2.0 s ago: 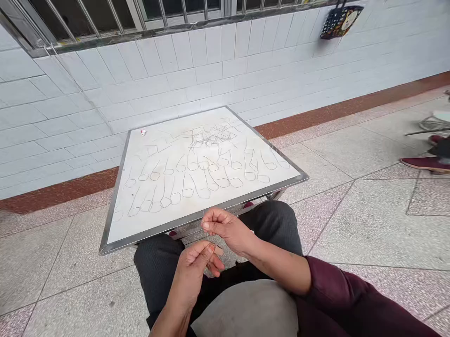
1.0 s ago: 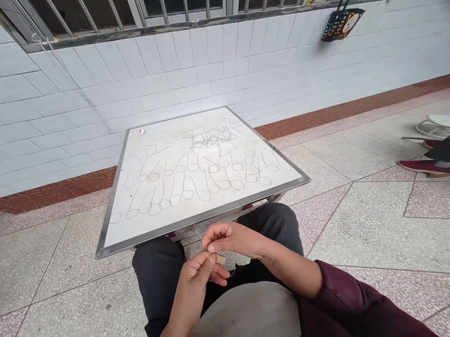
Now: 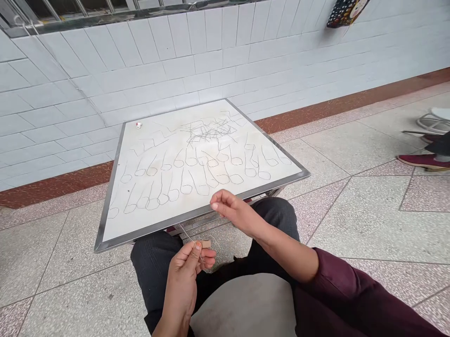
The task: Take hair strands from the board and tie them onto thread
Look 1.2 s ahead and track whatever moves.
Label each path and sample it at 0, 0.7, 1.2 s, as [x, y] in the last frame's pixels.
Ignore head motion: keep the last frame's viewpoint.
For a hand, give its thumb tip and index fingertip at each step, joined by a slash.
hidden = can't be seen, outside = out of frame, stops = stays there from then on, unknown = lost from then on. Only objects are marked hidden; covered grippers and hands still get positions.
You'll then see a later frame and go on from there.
left hand: [203, 243]/[208, 245] [195, 241]/[197, 242] [196, 237]/[194, 230]
right hand: [211, 207]/[211, 206] [205, 232]/[209, 237] [208, 231]/[201, 228]

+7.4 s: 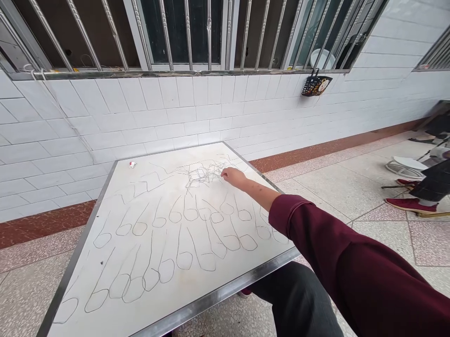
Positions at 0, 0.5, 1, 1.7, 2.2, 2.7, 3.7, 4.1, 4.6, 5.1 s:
thin looped hair strand: hidden [216, 168] [211, 220] [233, 323] outside outside outside outside outside outside
right hand: [222, 179]/[223, 176] [214, 176]/[215, 172] [218, 210]/[215, 213] [243, 313]/[232, 320] outside outside outside outside outside outside

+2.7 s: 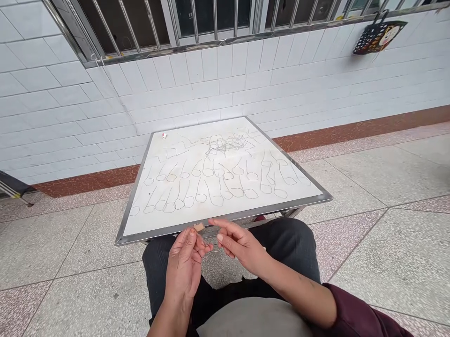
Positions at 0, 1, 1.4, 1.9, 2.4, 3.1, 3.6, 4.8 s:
left hand: [196, 230]/[199, 238] [211, 236]/[212, 230] [213, 238]/[214, 230] [213, 238]/[216, 231] [212, 239]/[214, 229] [211, 240]/[204, 219] [206, 239]/[197, 219] [212, 247]/[196, 221]
right hand: [218, 237]/[209, 223] [224, 241]/[215, 239] [220, 239]/[219, 241] [222, 240]/[219, 240] [219, 237]/[216, 240] [217, 243]/[213, 248] [217, 242]/[214, 242] [207, 239]/[208, 246]

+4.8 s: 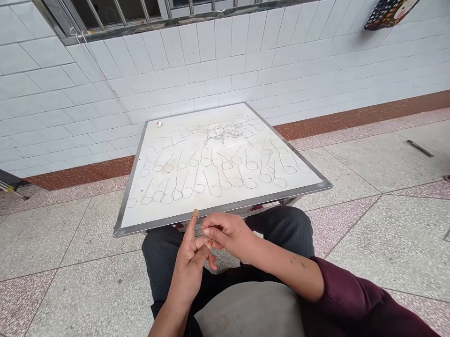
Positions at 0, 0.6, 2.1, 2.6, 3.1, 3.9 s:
left hand: [211, 239]/[194, 213] [213, 244]/[200, 216] [197, 241]/[194, 222] [200, 241]/[198, 224] [191, 238]/[183, 220] [195, 242]/[184, 220]
right hand: [205, 231]/[206, 238] [210, 209]/[214, 212] [206, 239]/[205, 244] [205, 237]/[206, 245] [205, 242]/[205, 241] [209, 243]/[209, 247]

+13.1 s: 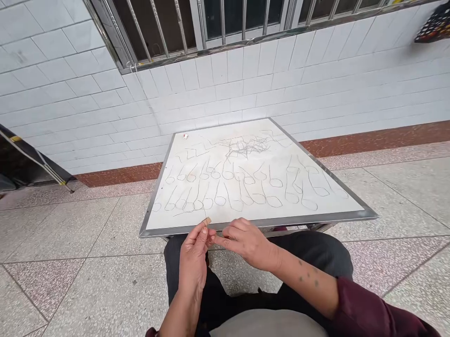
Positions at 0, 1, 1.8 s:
thin looped hair strand: [210, 230] [217, 246] [220, 240]
left hand: [207, 229]/[207, 222] [205, 238]/[206, 237] [212, 239]/[208, 239]
right hand: [225, 240]/[213, 240] [230, 242]/[223, 247] [236, 241]/[225, 234]

